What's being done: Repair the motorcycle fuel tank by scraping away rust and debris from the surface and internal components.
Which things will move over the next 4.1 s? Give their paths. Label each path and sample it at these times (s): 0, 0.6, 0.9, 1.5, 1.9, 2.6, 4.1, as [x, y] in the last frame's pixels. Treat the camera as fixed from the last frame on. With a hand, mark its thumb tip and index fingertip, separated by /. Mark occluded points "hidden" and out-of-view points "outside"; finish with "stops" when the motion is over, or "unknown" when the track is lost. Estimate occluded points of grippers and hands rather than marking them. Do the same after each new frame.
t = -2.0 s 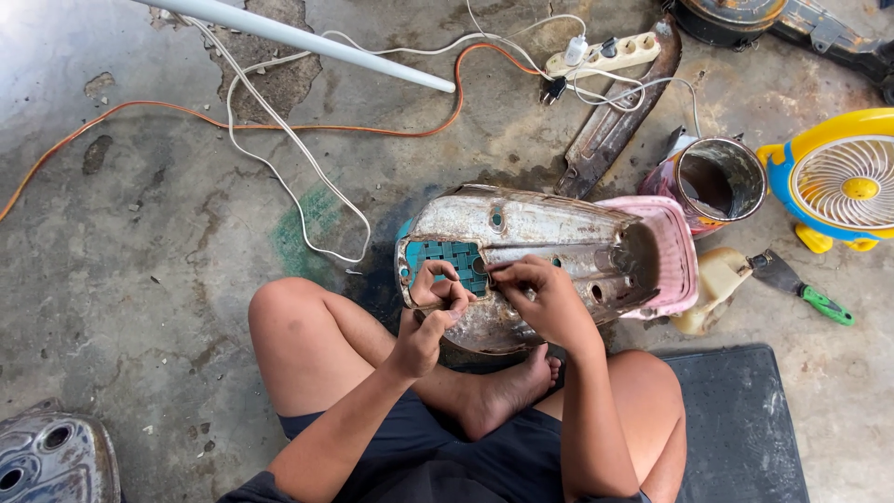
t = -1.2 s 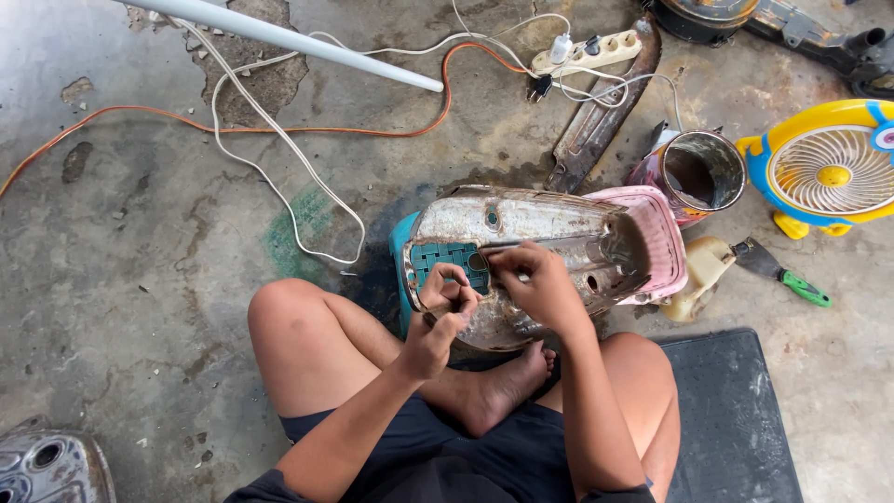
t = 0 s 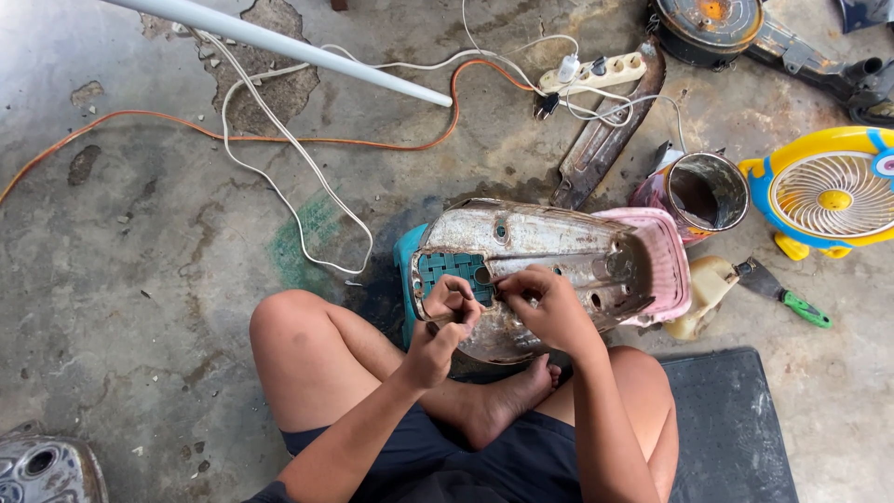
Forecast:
left hand: [471, 326]/[470, 304] [465, 322]/[465, 301] [466, 322]/[466, 305] [467, 326]/[467, 308] [468, 327]/[468, 310] [470, 329]/[469, 311] [430, 285]/[439, 314]

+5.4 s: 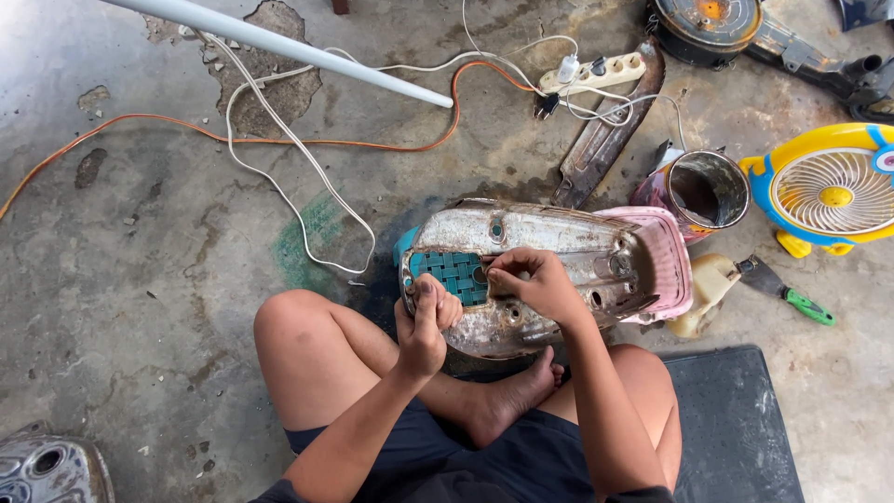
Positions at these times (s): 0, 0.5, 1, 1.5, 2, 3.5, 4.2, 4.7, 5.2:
small brown sandpaper piece: [487, 272] [488, 274] [486, 285] [487, 286] [501, 288] [529, 292] [567, 287] [580, 282] [559, 282]
left hand: [426, 285]/[437, 314] [428, 282]/[438, 312] [422, 276]/[433, 305] [423, 278]/[434, 308] [425, 280]/[435, 309] [423, 290]/[436, 320] [423, 278]/[438, 308] [416, 266]/[433, 295] [423, 260]/[440, 288]
right hand: [490, 281]/[489, 278] [493, 287]/[491, 284] [491, 291]/[486, 287] [495, 295]/[488, 290] [515, 294]/[501, 291] [552, 294]/[524, 294] [591, 290]/[563, 287] [603, 288]/[575, 283] [583, 285]/[555, 284]

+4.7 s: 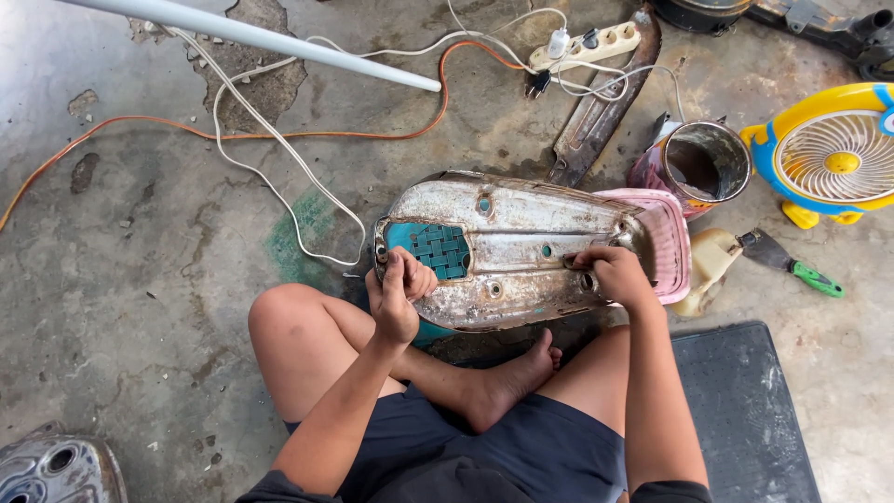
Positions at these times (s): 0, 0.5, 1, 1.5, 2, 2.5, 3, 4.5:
rusty metal fuel tank shell: [513, 251] [505, 252] [483, 253] [482, 255] [473, 255] [460, 266] [471, 302] [509, 238]
small brown sandpaper piece: [571, 261] [549, 262] [510, 267] [506, 264] [504, 265] [521, 258] [531, 262] [480, 265]
left hand: [395, 251]/[414, 280] [402, 244]/[422, 273] [395, 249]/[412, 280] [395, 249]/[410, 280] [403, 245]/[421, 273] [396, 244]/[413, 267] [412, 264]/[415, 286] [391, 246]/[417, 274]
right hand: [595, 266]/[567, 262] [573, 264]/[545, 264] [538, 270]/[506, 265] [522, 266]/[497, 263] [524, 264]/[505, 264] [533, 263]/[520, 262] [541, 263]/[527, 259] [513, 266]/[491, 267]

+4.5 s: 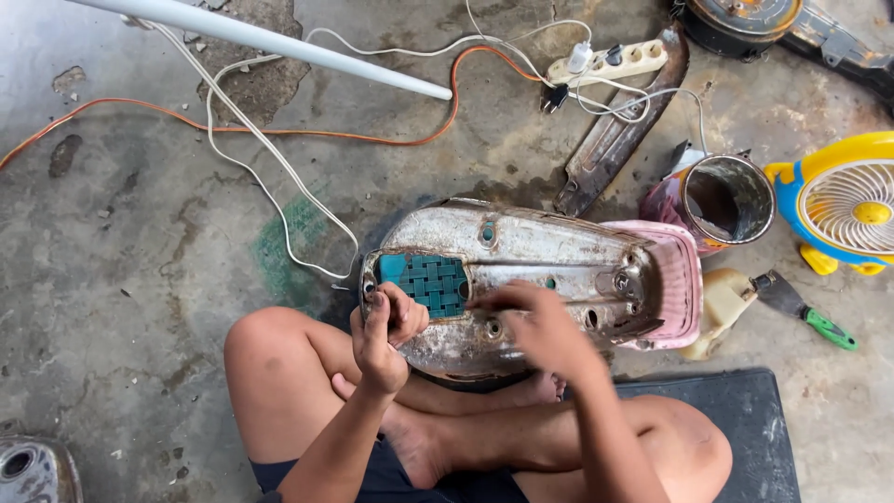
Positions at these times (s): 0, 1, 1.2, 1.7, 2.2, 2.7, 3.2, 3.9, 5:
small brown sandpaper piece: [476, 305] [542, 300] [487, 305] [485, 310] [521, 304] [538, 303] [548, 303] [517, 301] [533, 293]
left hand: [376, 288]/[404, 320] [377, 289]/[395, 325] [380, 295]/[401, 329] [383, 303]/[402, 338] [386, 305]/[400, 341] [383, 305]/[398, 340] [383, 304]/[399, 338] [383, 289]/[397, 325] [382, 269]/[392, 304]
right hand: [513, 309]/[488, 307] [545, 302]/[526, 301] [517, 310]/[498, 307] [512, 312]/[489, 310] [536, 313]/[512, 311] [551, 308]/[530, 311] [568, 305]/[544, 309] [539, 310]/[512, 308] [553, 308]/[524, 300]

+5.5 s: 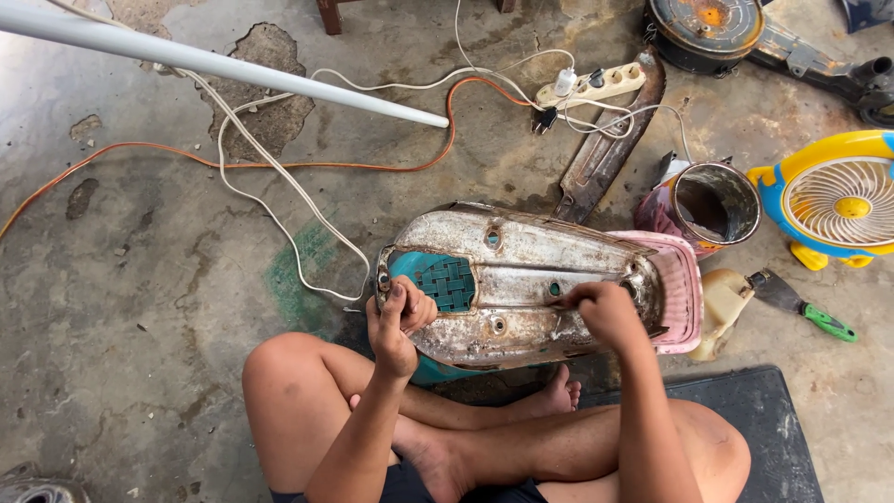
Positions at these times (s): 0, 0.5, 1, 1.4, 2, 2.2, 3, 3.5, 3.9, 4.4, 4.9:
rusty metal fuel tank shell: [517, 286] [518, 285] [515, 286] [517, 291] [559, 294] [561, 293] [545, 304] [532, 303] [530, 302] [527, 300] [523, 300]
small brown sandpaper piece: [562, 303] [573, 296] [610, 287] [641, 281] [618, 289] [618, 286] [561, 250] [580, 249] [569, 248] [591, 250] [610, 256]
left hand: [402, 283]/[414, 314] [404, 284]/[414, 314] [404, 285]/[415, 316] [406, 288]/[417, 323] [466, 272]/[496, 299] [460, 271]/[491, 297] [425, 304]/[458, 335] [410, 312]/[442, 344] [408, 311]/[437, 344] [402, 308]/[429, 341] [401, 306]/[427, 341]
right hand: [583, 305]/[557, 305] [590, 308]/[577, 300] [614, 304]/[610, 298] [637, 297]/[638, 295] [630, 300]/[636, 290] [625, 295]/[640, 286] [565, 276]/[556, 257] [578, 258]/[579, 245] [571, 267]/[570, 243] [594, 263]/[589, 246] [600, 262]/[609, 251]

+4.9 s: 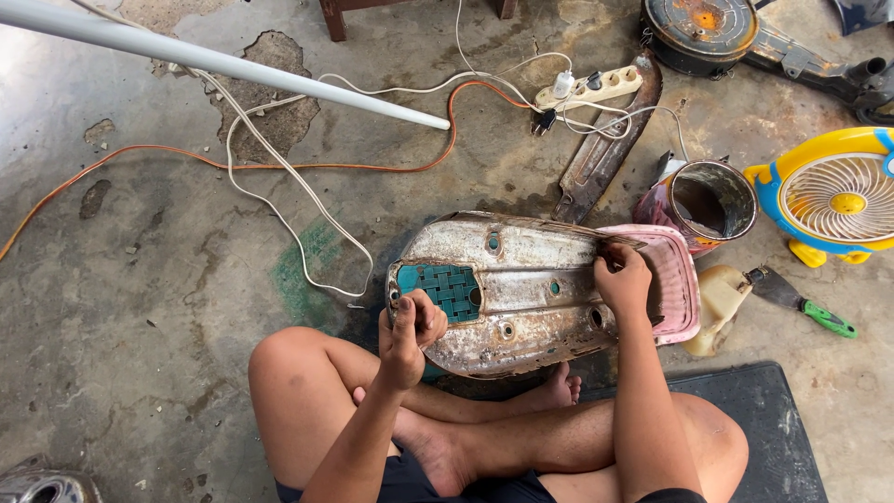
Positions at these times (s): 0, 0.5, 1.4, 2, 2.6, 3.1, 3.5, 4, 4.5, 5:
small brown sandpaper piece: [609, 254] [534, 245] [515, 236] [497, 238] [543, 243] [611, 251] [480, 242] [570, 246] [566, 244] [612, 252]
right hand: [600, 260]/[608, 249] [545, 258]/[534, 246] [531, 259]/[515, 236] [521, 265]/[503, 242] [555, 265]/[544, 245] [610, 267]/[604, 252] [516, 269]/[492, 242] [579, 263]/[567, 249] [581, 262]/[567, 249] [614, 269]/[618, 256]

